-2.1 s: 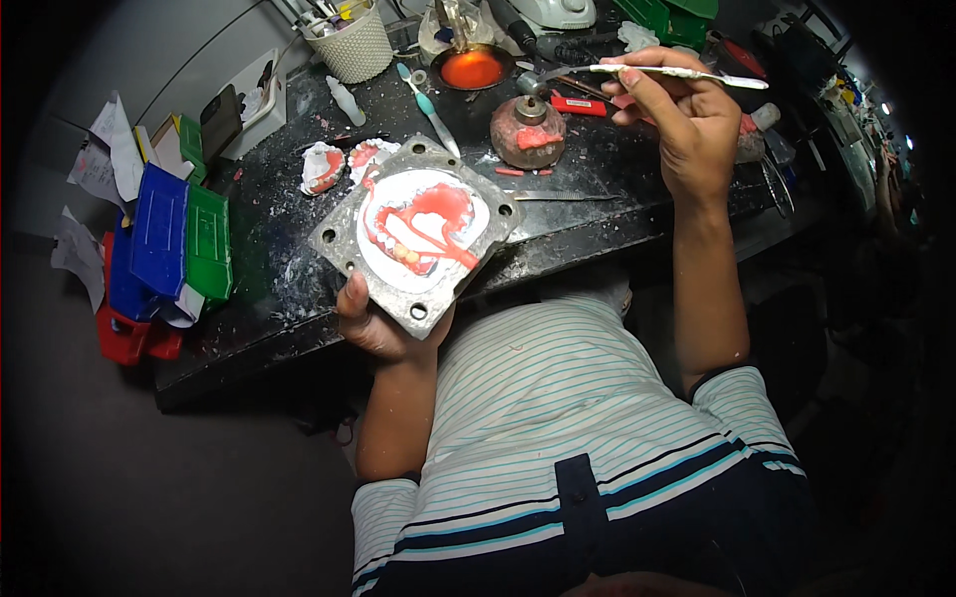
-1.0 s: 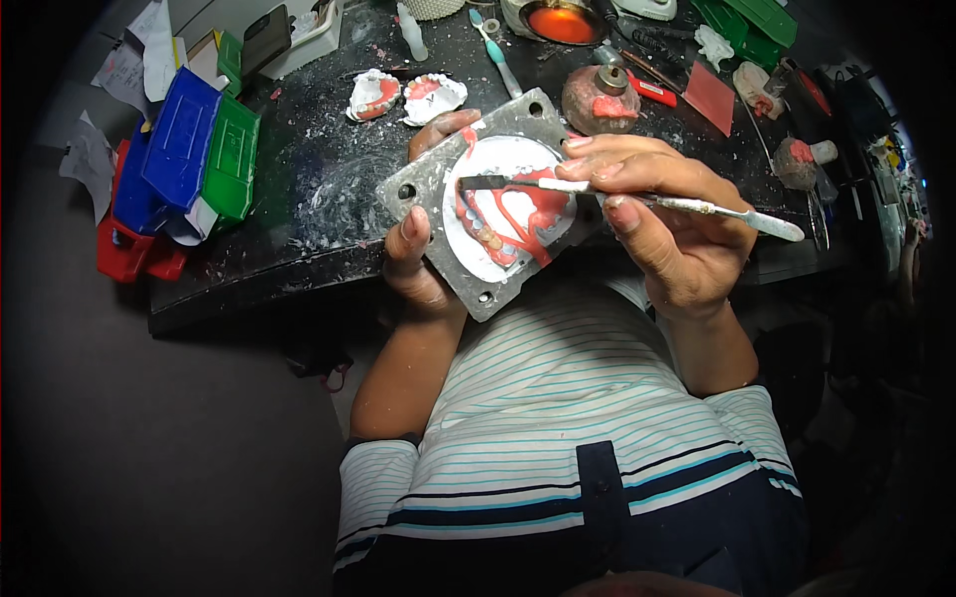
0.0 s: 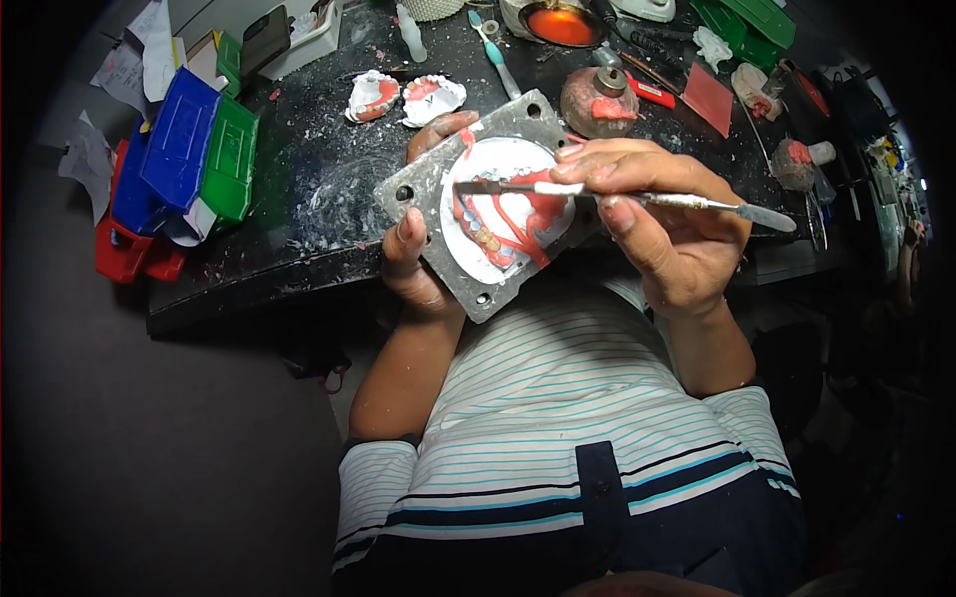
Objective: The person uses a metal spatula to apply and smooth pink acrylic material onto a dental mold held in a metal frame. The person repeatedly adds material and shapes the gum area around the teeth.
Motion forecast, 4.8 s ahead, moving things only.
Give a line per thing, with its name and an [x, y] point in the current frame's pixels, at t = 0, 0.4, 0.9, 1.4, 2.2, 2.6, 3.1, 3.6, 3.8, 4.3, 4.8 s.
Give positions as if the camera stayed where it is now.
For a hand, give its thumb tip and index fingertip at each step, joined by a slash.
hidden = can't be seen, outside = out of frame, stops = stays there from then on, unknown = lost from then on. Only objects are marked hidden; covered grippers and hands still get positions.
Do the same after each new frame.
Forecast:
double-ended metal spatula: [630, 196] [710, 125] [704, 60] [733, 87] [633, 171] [635, 161] [628, 195] [631, 192] [628, 213] [734, 83] [744, 79]
left hand: [413, 216]/[467, 121] [408, 216]/[459, 118] [405, 213]/[459, 122] [396, 213]/[449, 120] [389, 211]/[446, 114] [388, 213]/[454, 113] [392, 214]/[457, 118] [385, 215]/[456, 119] [397, 212]/[454, 118] [392, 211]/[453, 120] [355, 198]/[442, 124]
right hand: [601, 210]/[594, 181] [684, 127]/[676, 103] [679, 56]/[671, 38] [721, 84]/[712, 68] [597, 180]/[591, 151] [597, 174]/[592, 146] [593, 199]/[586, 171] [591, 208]/[586, 178] [589, 225]/[582, 196] [698, 69]/[694, 47] [719, 69]/[717, 53]

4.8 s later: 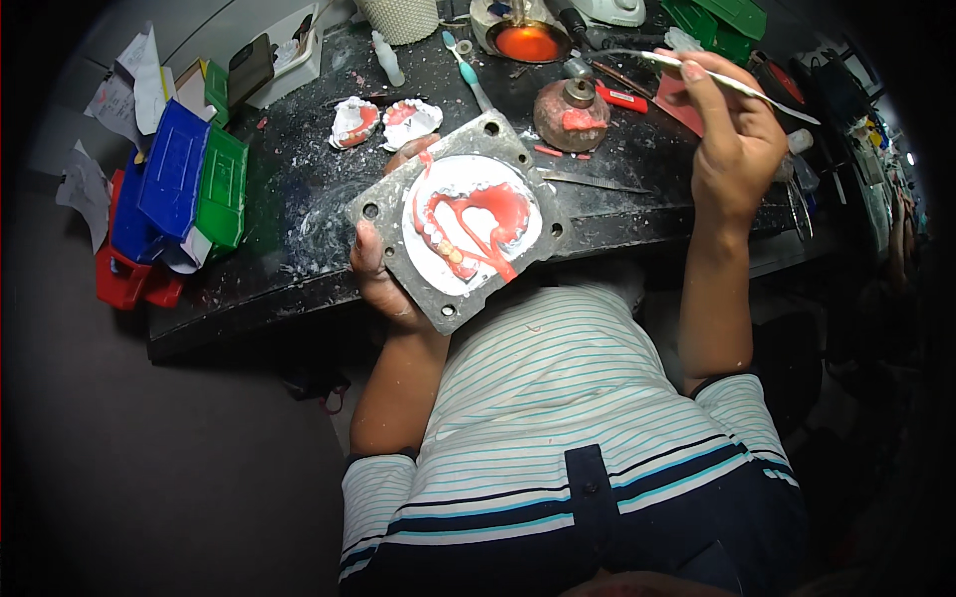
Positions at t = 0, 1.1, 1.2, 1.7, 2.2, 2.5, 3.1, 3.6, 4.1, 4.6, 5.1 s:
double-ended metal spatula: [711, 76] [592, 178] [588, 182] [592, 176] [595, 172] [594, 171] [597, 166] [606, 152] [705, 92] [705, 93] [629, 144]
left hand: [340, 224]/[420, 146] [324, 221]/[429, 143] [325, 220]/[429, 144] [327, 220]/[431, 143] [330, 215]/[432, 139] [329, 217]/[431, 142] [331, 216]/[432, 140] [331, 214]/[432, 138] [325, 200]/[417, 142] stops
right hand: [685, 69]/[682, 54] [543, 188]/[538, 163] [541, 190]/[536, 165] [543, 186]/[539, 162] [547, 183]/[545, 160] [543, 186]/[543, 161] [556, 177]/[548, 149] [564, 157]/[562, 129] [684, 84]/[681, 70] [677, 86]/[675, 70] [604, 150]/[595, 122]

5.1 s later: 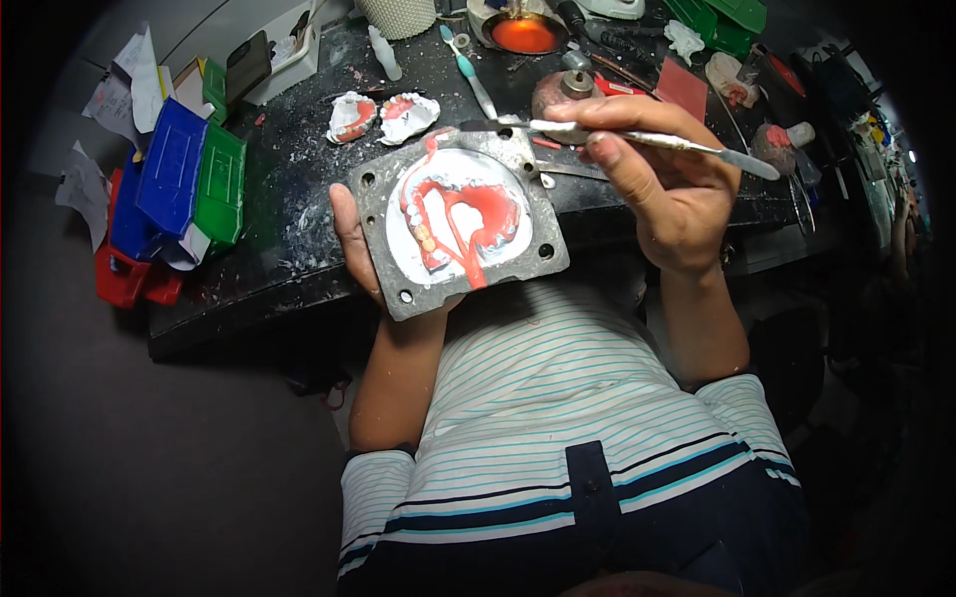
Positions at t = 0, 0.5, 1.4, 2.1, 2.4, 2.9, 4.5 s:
square metal dental flask with denture mold: [457, 218] [459, 224] [456, 221] [461, 227] [462, 228] [463, 228] [468, 239]
double-ended metal spatula: [624, 134] [596, 141] [672, 64] [612, 140] [596, 147] [604, 143] [617, 110]
left hand: [324, 195]/[429, 134] [339, 184]/[435, 137] [338, 185]/[425, 139] [341, 186]/[424, 144] [336, 188]/[422, 142] [329, 191]/[423, 144] [337, 180]/[469, 147]
right hand: [599, 140]/[589, 112] [562, 159]/[549, 134] [643, 57]/[636, 39] [590, 149]/[576, 124] [570, 160]/[557, 135] [577, 156]/[563, 133] [632, 107]/[612, 91]

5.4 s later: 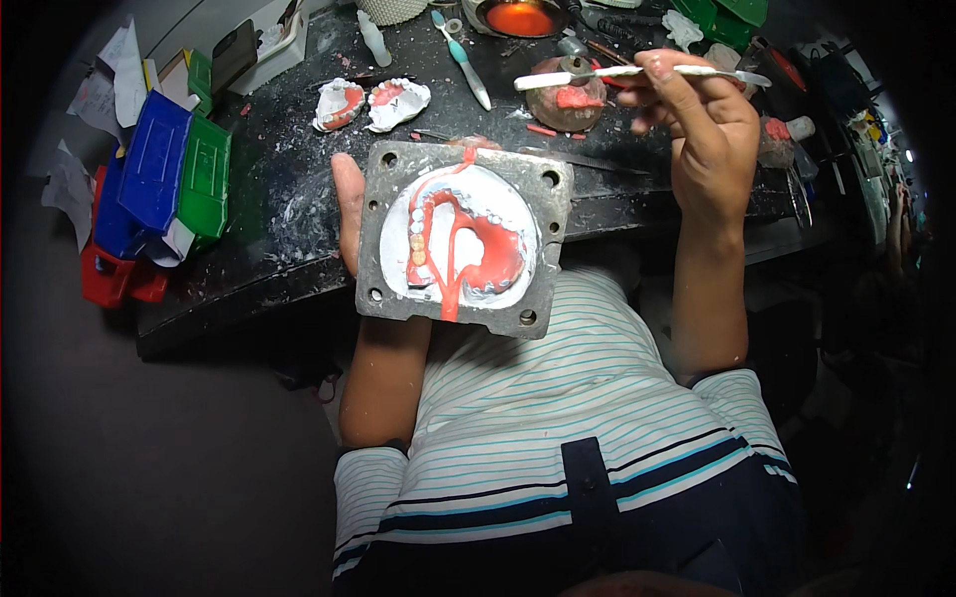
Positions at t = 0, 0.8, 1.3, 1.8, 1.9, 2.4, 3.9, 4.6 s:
square metal dental flask with denture mold: [462, 237] [470, 241] [475, 244] [484, 237] [482, 237] [503, 221] [503, 223] [507, 217]
double-ended metal spatula: [645, 70] [696, 68] [693, 66] [701, 71] [703, 71] [638, 173] [646, 164] [611, 196]
right hand: [662, 71]/[643, 58] [694, 55]/[675, 51] [689, 53]/[673, 51] [694, 54]/[678, 57] [698, 56]/[681, 59] [619, 171]/[612, 158] [625, 162]/[625, 147] [589, 207]/[604, 156]

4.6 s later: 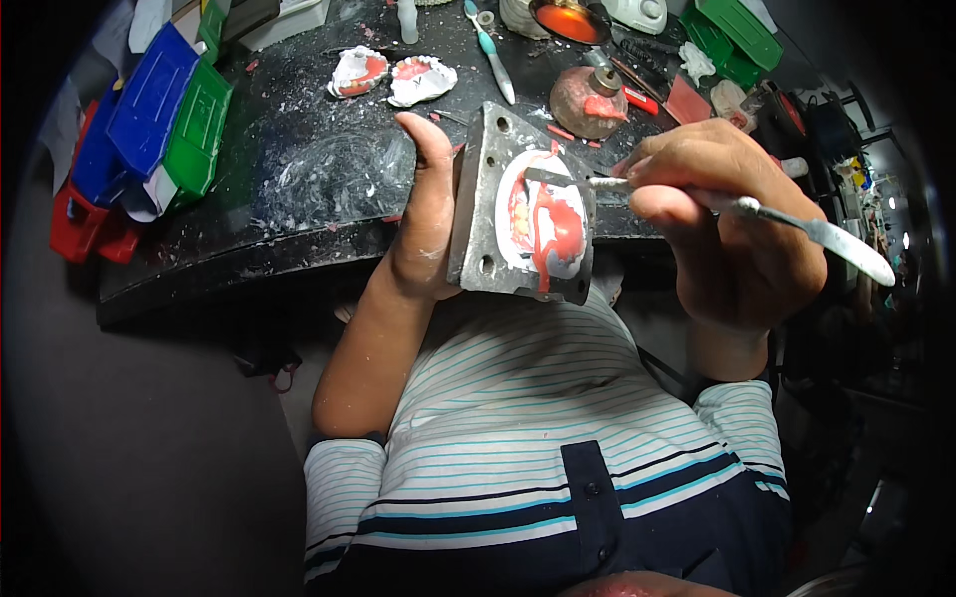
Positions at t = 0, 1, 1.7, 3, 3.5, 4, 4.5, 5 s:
square metal dental flask with denture mold: [527, 209] [532, 207] [532, 206] [507, 232] [505, 236] [506, 239] [504, 240] [498, 246]
double-ended metal spatula: [695, 196] [672, 228] [662, 241] [657, 144] [655, 126] [636, 108] [732, 86] [727, 106]
left hand: [390, 116]/[561, 139] [405, 116]/[567, 138] [401, 114]/[564, 135] [377, 113]/[542, 125] [381, 113]/[547, 135] [378, 115]/[539, 138] [387, 118]/[546, 158] [367, 126]/[544, 169]
right hand: [649, 205]/[728, 160] [603, 224]/[646, 182] [569, 246]/[623, 187] [685, 133]/[645, 127] [678, 104]/[640, 110] [651, 85]/[620, 91] [739, 75]/[719, 75] [738, 91]/[718, 92]

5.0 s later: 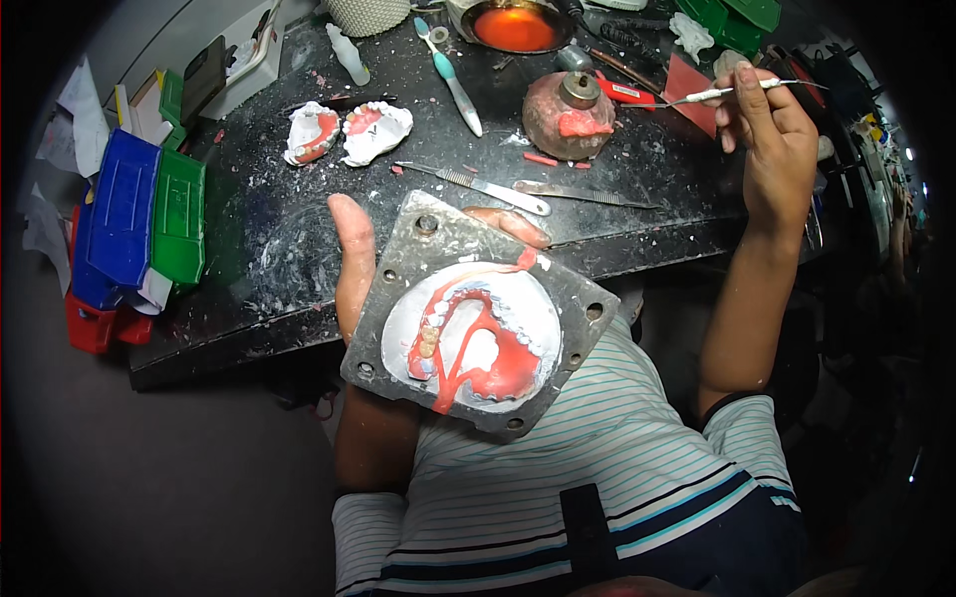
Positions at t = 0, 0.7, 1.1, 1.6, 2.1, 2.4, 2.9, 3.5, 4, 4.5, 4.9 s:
square metal dental flask with denture mold: [475, 316] [453, 290] [457, 290] [473, 287] [488, 292] [488, 294] [487, 294] [480, 290] stops
double-ended metal spatula: [732, 90] [739, 87] [713, 66] [722, 76] [702, 181] [703, 192] [703, 204] [727, 206] [720, 222] [709, 218] [706, 199]
left hand: [322, 205]/[515, 221] [318, 200]/[428, 180] [325, 201]/[442, 181] [321, 206]/[445, 172] [328, 200]/[489, 182] [332, 197]/[493, 184] [334, 195]/[492, 184] [327, 194]/[475, 174] [330, 195]/[458, 178] stops
right hand: [742, 70]/[719, 73] [743, 77]/[723, 67] [702, 52]/[686, 47] [705, 64]/[687, 59] [657, 179]/[643, 175] [653, 183]/[643, 181] [640, 199]/[658, 207] [669, 202]/[668, 187] [664, 218]/[669, 201] [650, 216]/[662, 205] [650, 199]/[658, 190]

